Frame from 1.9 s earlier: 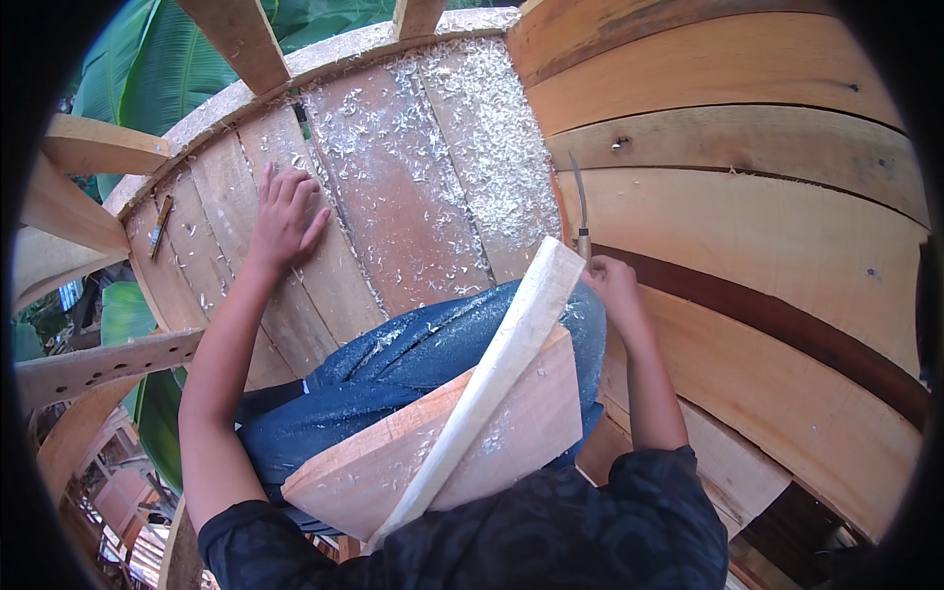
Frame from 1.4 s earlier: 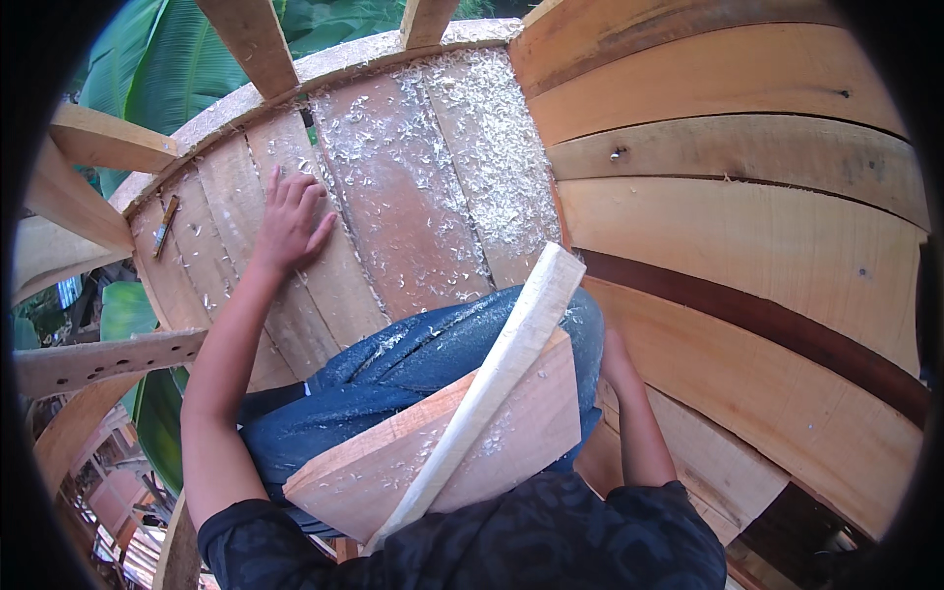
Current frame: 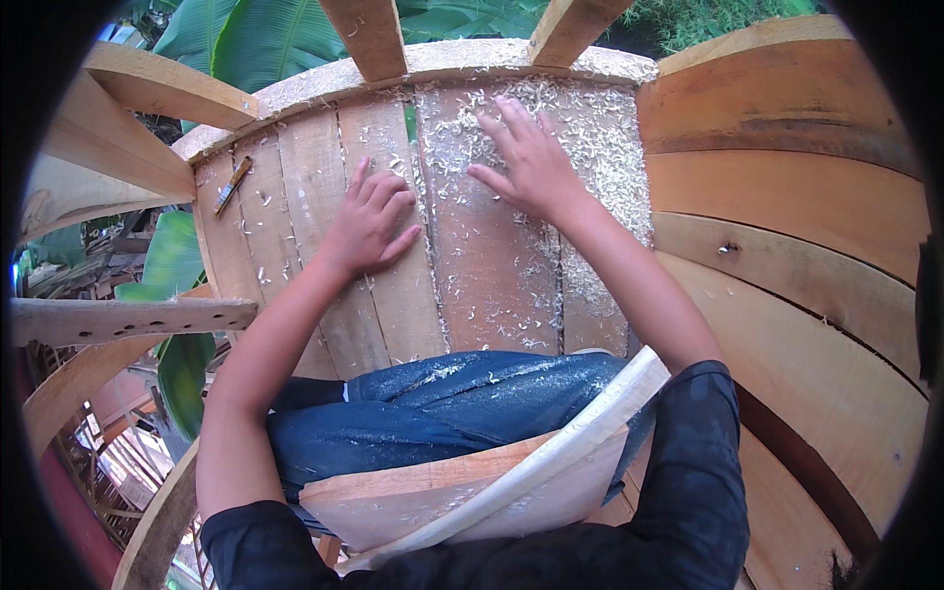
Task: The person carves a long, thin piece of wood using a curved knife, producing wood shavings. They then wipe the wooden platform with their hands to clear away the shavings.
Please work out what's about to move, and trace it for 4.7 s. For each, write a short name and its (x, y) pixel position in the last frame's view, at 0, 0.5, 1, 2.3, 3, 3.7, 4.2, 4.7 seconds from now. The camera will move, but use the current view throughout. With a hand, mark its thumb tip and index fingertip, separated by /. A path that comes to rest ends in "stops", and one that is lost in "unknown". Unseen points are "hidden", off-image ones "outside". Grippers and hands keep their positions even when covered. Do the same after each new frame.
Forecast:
pale wood shavings: (578, 143) (524, 136) (480, 123) (473, 152) (465, 150) (438, 140) (451, 112) (421, 132)
left hand: (415, 226)/(409, 197) (433, 246)/(439, 218) (444, 172)/(444, 120) (418, 189)/(449, 150) (405, 155)/(382, 108) (420, 225)/(436, 193) (401, 159)/(386, 117) (412, 199)/(433, 164)
right hand: (476, 159)/(496, 104) (472, 191)/(485, 134) (492, 179)/(511, 126) (473, 187)/(489, 129) (470, 210)/(494, 145) (450, 163)/(455, 108) (433, 186)/(453, 125) (432, 161)/(438, 110)

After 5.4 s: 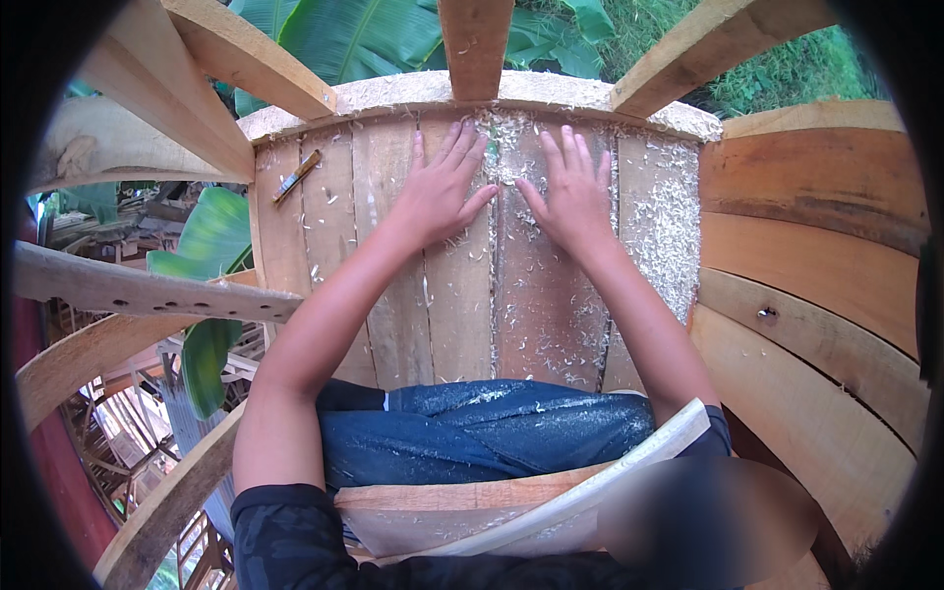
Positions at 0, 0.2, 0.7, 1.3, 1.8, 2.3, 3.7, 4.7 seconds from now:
pale wood shavings: (509, 155) (511, 153) (519, 168) (492, 148) (502, 157) (516, 160) (565, 211) (593, 221)
left hand: (494, 189)/(479, 135) (484, 198)/(481, 140) (506, 174)/(479, 115) (462, 224)/(468, 185) (471, 239)/(491, 208) (499, 194)/(502, 150) (482, 221)/(486, 200) (481, 290)/(510, 246)
right hand: (518, 182)/(546, 134) (526, 189)/(558, 141) (530, 184)/(570, 139) (484, 218)/(488, 167) (511, 198)/(530, 140) (504, 245)/(524, 179) (595, 190)/(645, 162) (503, 249)/(520, 187)

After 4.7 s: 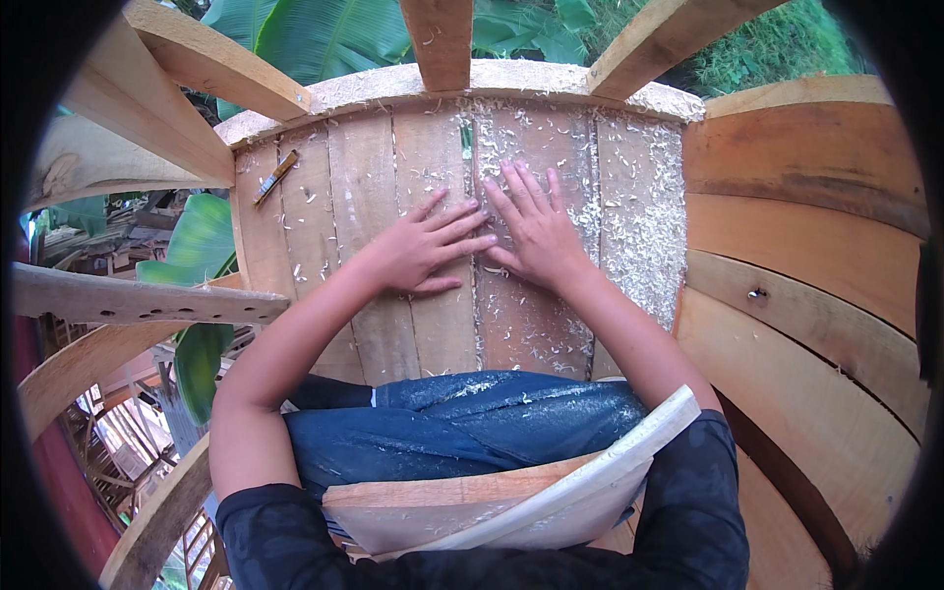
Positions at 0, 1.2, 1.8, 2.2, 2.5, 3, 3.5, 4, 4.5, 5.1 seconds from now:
pale wood shavings: (575, 206) (512, 174) (535, 196) (524, 186) (531, 159) (501, 156) (489, 158) (494, 186) (478, 132) (634, 229)
left hand: (463, 282)/(491, 236) (464, 222)/(490, 199) (459, 204)/(466, 183) (494, 284)/(521, 264) (496, 210)/(521, 175) (467, 228)/(491, 201) (452, 157)/(461, 131) (462, 160)/(460, 132) (465, 227)/(465, 213) (470, 267)/(495, 245)
right hand: (484, 239)/(498, 176) (514, 201)/(545, 147) (575, 180)/(614, 143) (533, 206)/(555, 147) (539, 197)/(568, 150) (514, 173)/(545, 126) (480, 228)/(485, 192) (510, 231)/(525, 221) (498, 165)/(503, 137) (506, 250)/(516, 187)

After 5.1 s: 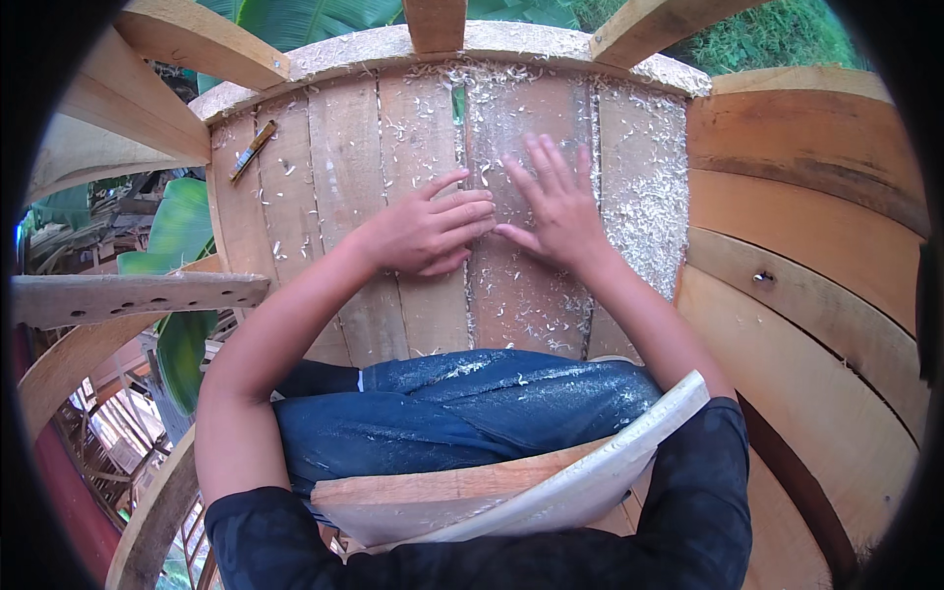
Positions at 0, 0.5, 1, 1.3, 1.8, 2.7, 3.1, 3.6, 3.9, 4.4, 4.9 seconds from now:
pale wood shavings: (627, 206) (627, 206) (627, 206) (611, 201) (520, 112) (478, 97) (474, 83) (496, 133) (459, 105) (452, 97) (460, 110)
left hand: (463, 240)/(491, 216) (494, 274)/(528, 229) (467, 259)/(503, 225) (427, 279)/(449, 221) (432, 280)/(450, 218) (453, 125)/(459, 78) (446, 127)/(457, 97) (445, 139)/(463, 110) (449, 171)/(448, 159) (432, 138)/(434, 112) (435, 148)/(446, 117)
right hand: (501, 222)/(514, 156) (524, 200)/(549, 140) (528, 203)/(552, 144) (605, 125)/(647, 99) (511, 130)/(543, 81) (477, 173)/(470, 133) (472, 140)/(467, 107) (480, 233)/(464, 176) (474, 172)/(469, 111) (450, 178)/(462, 114) (458, 191)/(468, 142)

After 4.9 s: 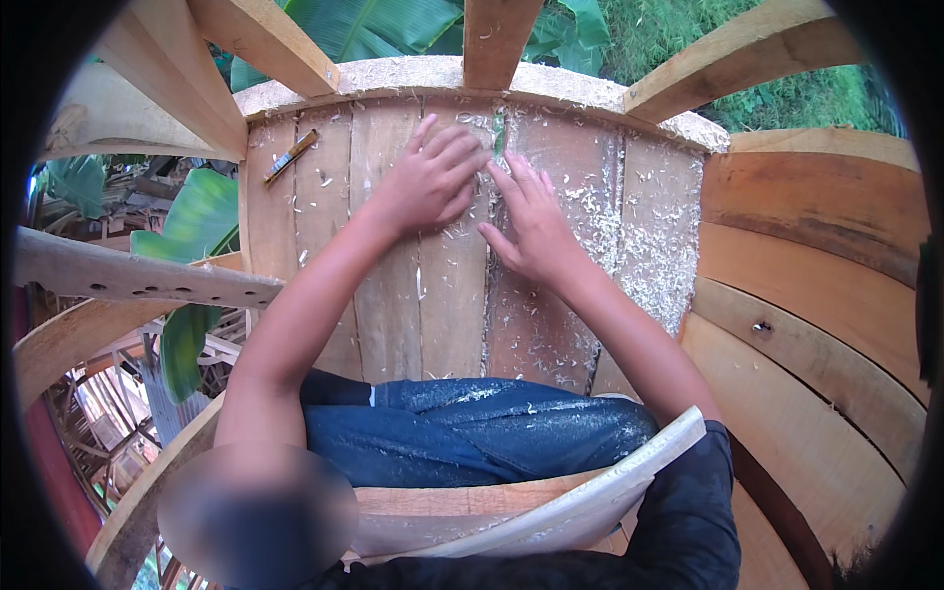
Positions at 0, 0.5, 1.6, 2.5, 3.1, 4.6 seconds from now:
pale wood shavings: (494, 147) (501, 153) (500, 172) (494, 167) (592, 214) (605, 236)
left hand: (466, 181)/(479, 152) (471, 190)/(489, 166) (468, 214)/(479, 183) (494, 230)/(466, 158) (464, 274)/(485, 224) (463, 277)/(478, 212)
right hand: (485, 225)/(498, 179) (510, 186)/(518, 155) (504, 235)/(497, 197) (498, 197)/(494, 160) (503, 232)/(496, 190) (587, 258)/(628, 217)

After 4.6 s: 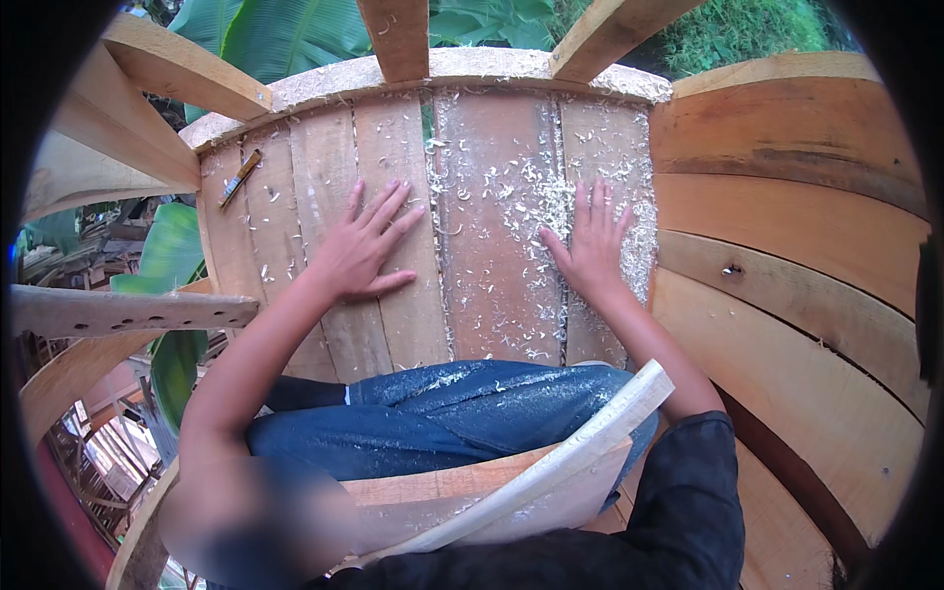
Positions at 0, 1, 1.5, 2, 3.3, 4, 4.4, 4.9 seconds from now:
pale wood shavings: (553, 204) (456, 134) (447, 123) (440, 121) (407, 136) (460, 158) (422, 139) (447, 167)
right hand: (540, 229)/(576, 182) (463, 175)/(473, 116) (448, 174)/(460, 114) (443, 190)/(448, 124) (439, 192)/(434, 140) (471, 193)/(498, 137) (435, 153)/(430, 109) (457, 143)/(448, 119)

